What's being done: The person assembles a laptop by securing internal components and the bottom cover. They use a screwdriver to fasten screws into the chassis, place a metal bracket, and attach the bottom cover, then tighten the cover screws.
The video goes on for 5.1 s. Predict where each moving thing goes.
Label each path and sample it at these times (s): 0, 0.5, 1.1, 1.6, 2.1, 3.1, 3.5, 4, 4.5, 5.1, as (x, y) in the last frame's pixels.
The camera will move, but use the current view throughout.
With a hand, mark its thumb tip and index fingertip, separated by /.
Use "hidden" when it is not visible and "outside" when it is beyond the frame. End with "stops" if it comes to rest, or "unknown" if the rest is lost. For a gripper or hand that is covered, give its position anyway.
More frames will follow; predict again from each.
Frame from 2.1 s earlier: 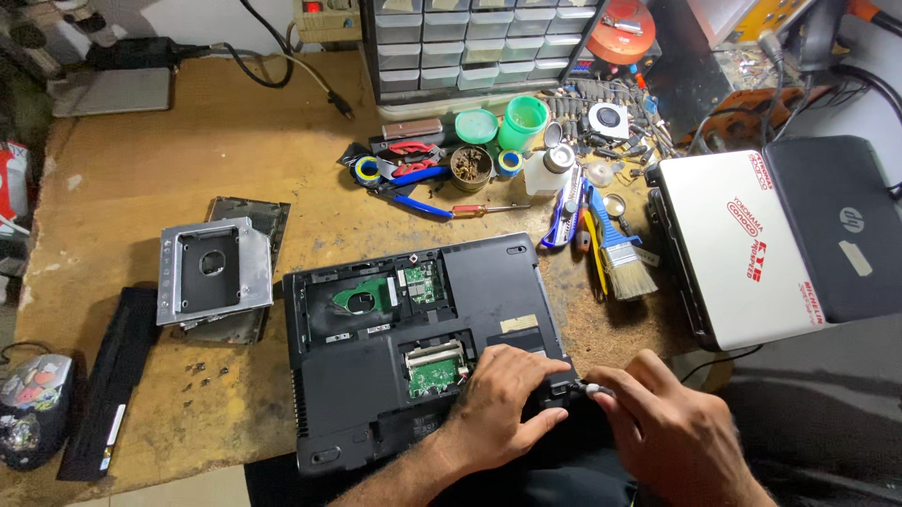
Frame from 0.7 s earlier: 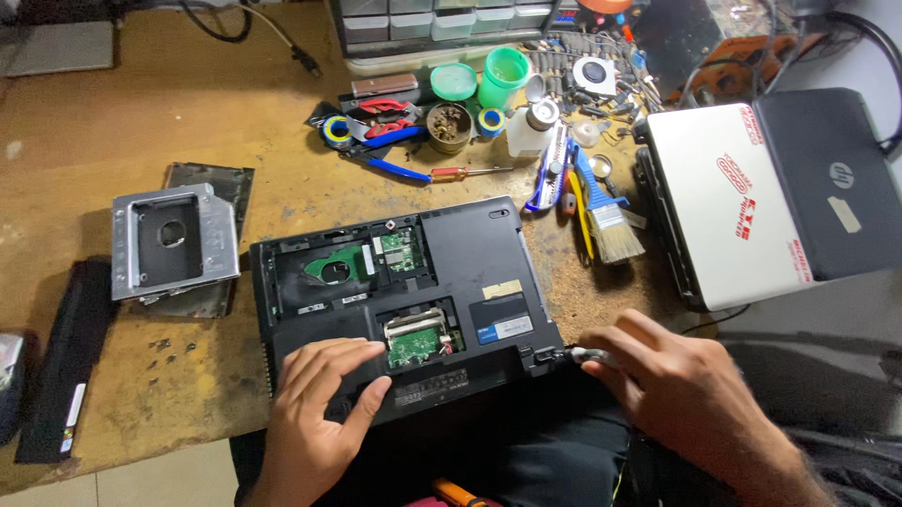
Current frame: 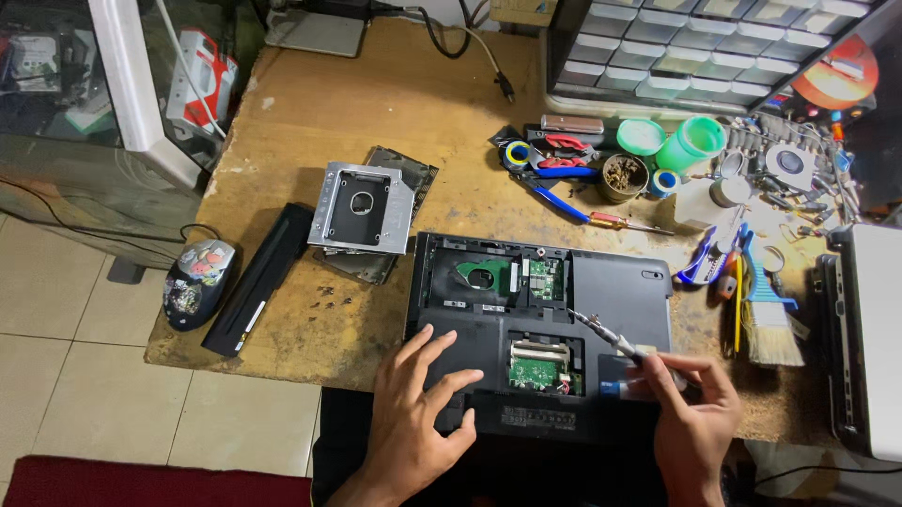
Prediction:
black and silver precision screwdriver: (627, 349) (632, 352) (663, 355) (676, 450) (860, 463) (787, 465) (743, 417) (819, 439) (802, 439) (750, 413)
silver metal drive caddy: (364, 208) (364, 208) (390, 196) (619, 334) (747, 375) (667, 394) (650, 385) (723, 385) (709, 403) (693, 392)
black laptop with open underside: (538, 338) (537, 347) (537, 347) (537, 347) (530, 353) (519, 361) (510, 363) stops
left hand: (469, 411)/(480, 378) (421, 318)/(420, 298) (409, 260)/(401, 243) (656, 408)/(636, 392) (587, 478)/(603, 425) (535, 443)/(552, 406) (462, 360)/(458, 305) (460, 353)/(457, 300) stops
right hand: (649, 357)/(653, 362) (650, 359)/(654, 366) (670, 370)/(686, 394) (594, 424)/(636, 383) (797, 410)/(801, 391) (724, 445)/(706, 405) (682, 403)/(736, 366) (768, 417)/(794, 392) (754, 427)/(768, 398) (709, 403)/(718, 377)

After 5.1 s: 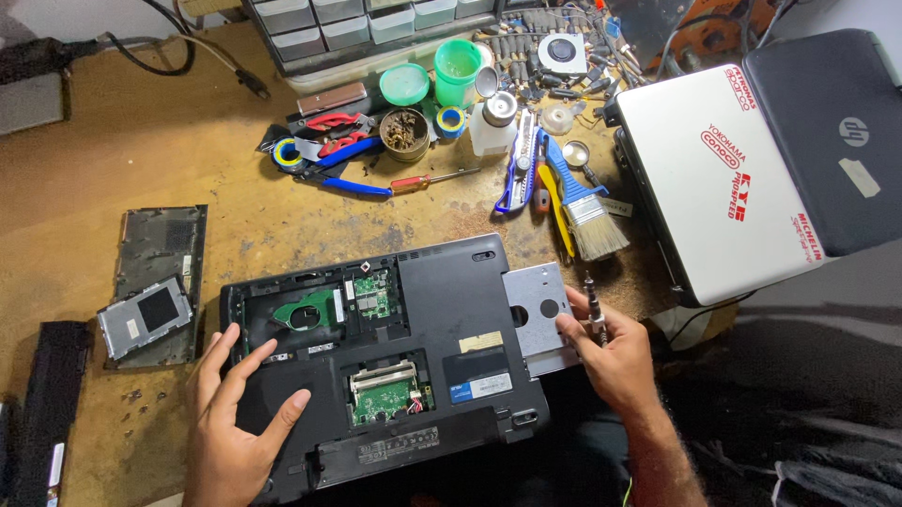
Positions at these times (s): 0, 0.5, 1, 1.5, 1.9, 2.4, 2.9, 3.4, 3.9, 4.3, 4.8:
black and silver precision screwdriver: (596, 313) (551, 327) (535, 326) (531, 300) (533, 294) (503, 286) (483, 287) (475, 295) (477, 291) (453, 317) (457, 338)
silver metal drive caddy: (543, 317) (517, 312) (507, 301) hidden hidden hidden hidden hidden hidden hidden hidden
black laptop with open underside: (378, 362) (376, 362) (372, 359) (373, 349) (381, 343) (389, 344) stops
left hand: (299, 394)/(273, 346) (280, 401)/(261, 352) (274, 411)/(269, 361) (273, 400)/(269, 357) (260, 411)/(258, 367) (104, 446)/(98, 430) (154, 410)/(142, 403) (163, 392)/(156, 391) (136, 391)/(141, 384) (297, 352)/(306, 359) (363, 359)/(370, 353)
right hand: (559, 321)/(565, 290) (524, 328)/(522, 305) (510, 330)/(508, 308) (511, 306)/(509, 299) (513, 301)/(512, 275) (492, 319)/(508, 264) (475, 322)/(488, 271) (472, 326)/(479, 278) (474, 325)/(485, 280) (462, 346)/(468, 308) (475, 345)/(500, 331)

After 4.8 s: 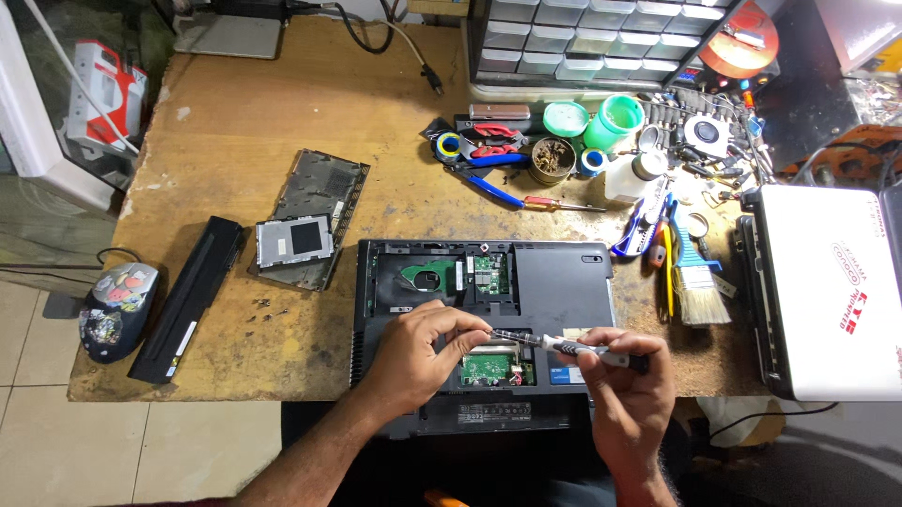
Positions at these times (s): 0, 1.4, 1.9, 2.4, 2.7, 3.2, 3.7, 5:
black and silver precision screwdriver: (571, 348) (642, 240) (629, 244) (623, 248) stops
left hand: (487, 337)/(488, 335) (482, 334)/(489, 314) stops
right hand: (588, 359)/(614, 355) (646, 242)/(654, 226) (628, 226)/(640, 227) (625, 240)/(626, 214) (634, 238)/(622, 209) (618, 231)/(634, 231) (622, 237)/(613, 205) (619, 232)/(627, 215)

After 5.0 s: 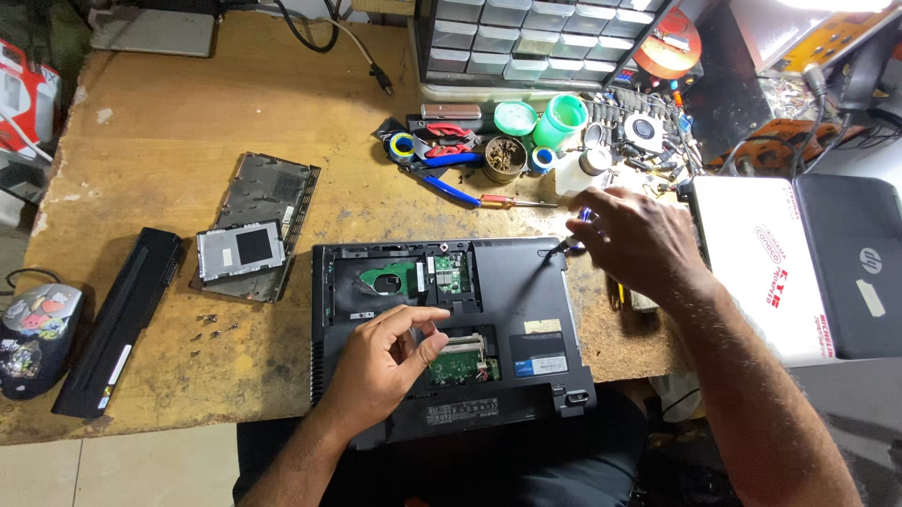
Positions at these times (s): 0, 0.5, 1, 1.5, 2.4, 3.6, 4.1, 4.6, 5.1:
black and silver precision screwdriver: (571, 244) (574, 241) (592, 249) (539, 296) (539, 301) (445, 323) (415, 327) (362, 281) (330, 260)
left hand: (442, 339)/(450, 318) (443, 339)/(450, 318) (324, 344)/(326, 324) (201, 358)/(188, 349) (203, 359)/(198, 351) (359, 349)/(360, 338) (346, 359)/(347, 354) (341, 322)/(328, 301) (341, 320)/(311, 275)
right hand: (568, 225)/(575, 209) (574, 237)/(563, 196) (587, 262)/(614, 246) (547, 297)/(574, 282) (545, 302)/(570, 286) (457, 328)/(483, 296) (421, 329)/(446, 303) (352, 293)/(342, 273) (324, 273)/(309, 256)

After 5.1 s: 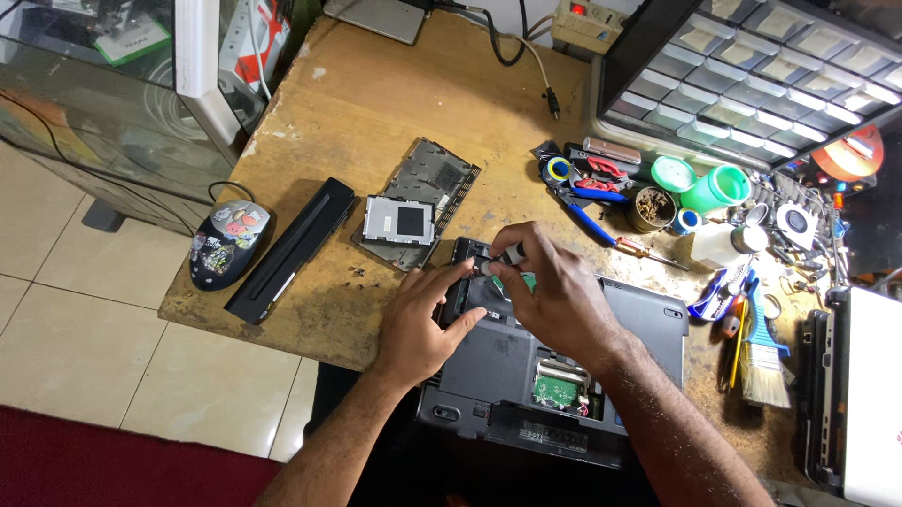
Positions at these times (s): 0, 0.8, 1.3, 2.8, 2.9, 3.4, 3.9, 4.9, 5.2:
black and silver precision screwdriver: (509, 256) (478, 256) (490, 260) hidden hidden hidden hidden (564, 271) (552, 326)
left hand: (480, 310)/(471, 263) (454, 309)/(452, 286) (351, 285)/(344, 279) (415, 306)/(424, 314) (440, 304)/(437, 317) (468, 310)/(460, 313) (466, 310)/(461, 308) (465, 313)/(463, 308) (473, 326)/(472, 323)
right hand: (496, 266)/(494, 248) (476, 262)/(477, 254) (483, 272)/(461, 229) (472, 264)/(468, 249) (472, 267)/(464, 242) (475, 271)/(464, 255) (469, 267)/(460, 252) (538, 277)/(579, 232) (547, 332)/(587, 313)

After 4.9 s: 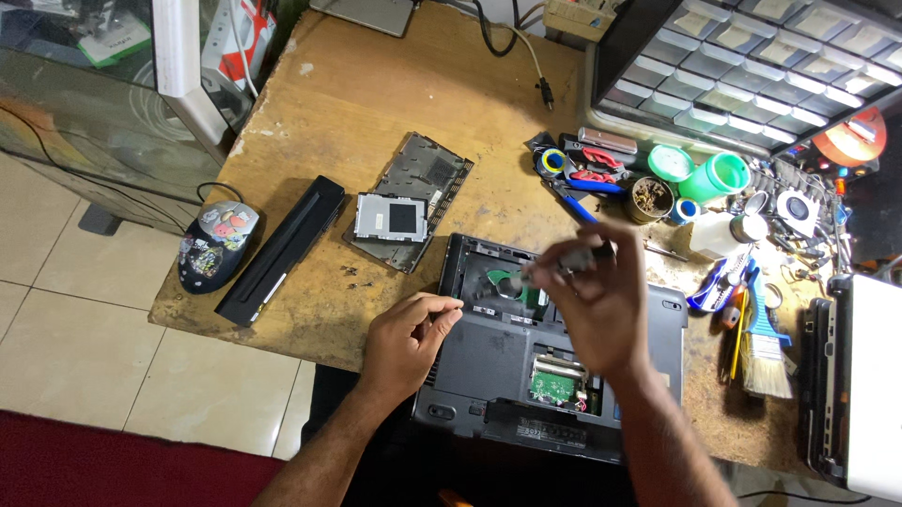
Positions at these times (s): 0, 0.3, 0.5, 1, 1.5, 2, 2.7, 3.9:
black and silver precision screwdriver: (557, 265) (547, 321) (550, 318) (543, 321) (537, 257) (506, 215) (497, 215) (488, 214)
left hand: (459, 309)/(457, 304) (467, 323)/(466, 320) (468, 324)/(466, 321) (466, 323)/(466, 320) (473, 324)/(448, 267) (468, 313)/(458, 272) (464, 314)/(460, 279) (467, 313)/(464, 288)
right hand: (531, 272)/(572, 224) (542, 327)/(582, 307) (545, 323)/(588, 310) (537, 329)/(566, 313) (513, 258)/(529, 243) (497, 218)/(509, 204) (477, 226)/(488, 204) (479, 211)/(475, 200)

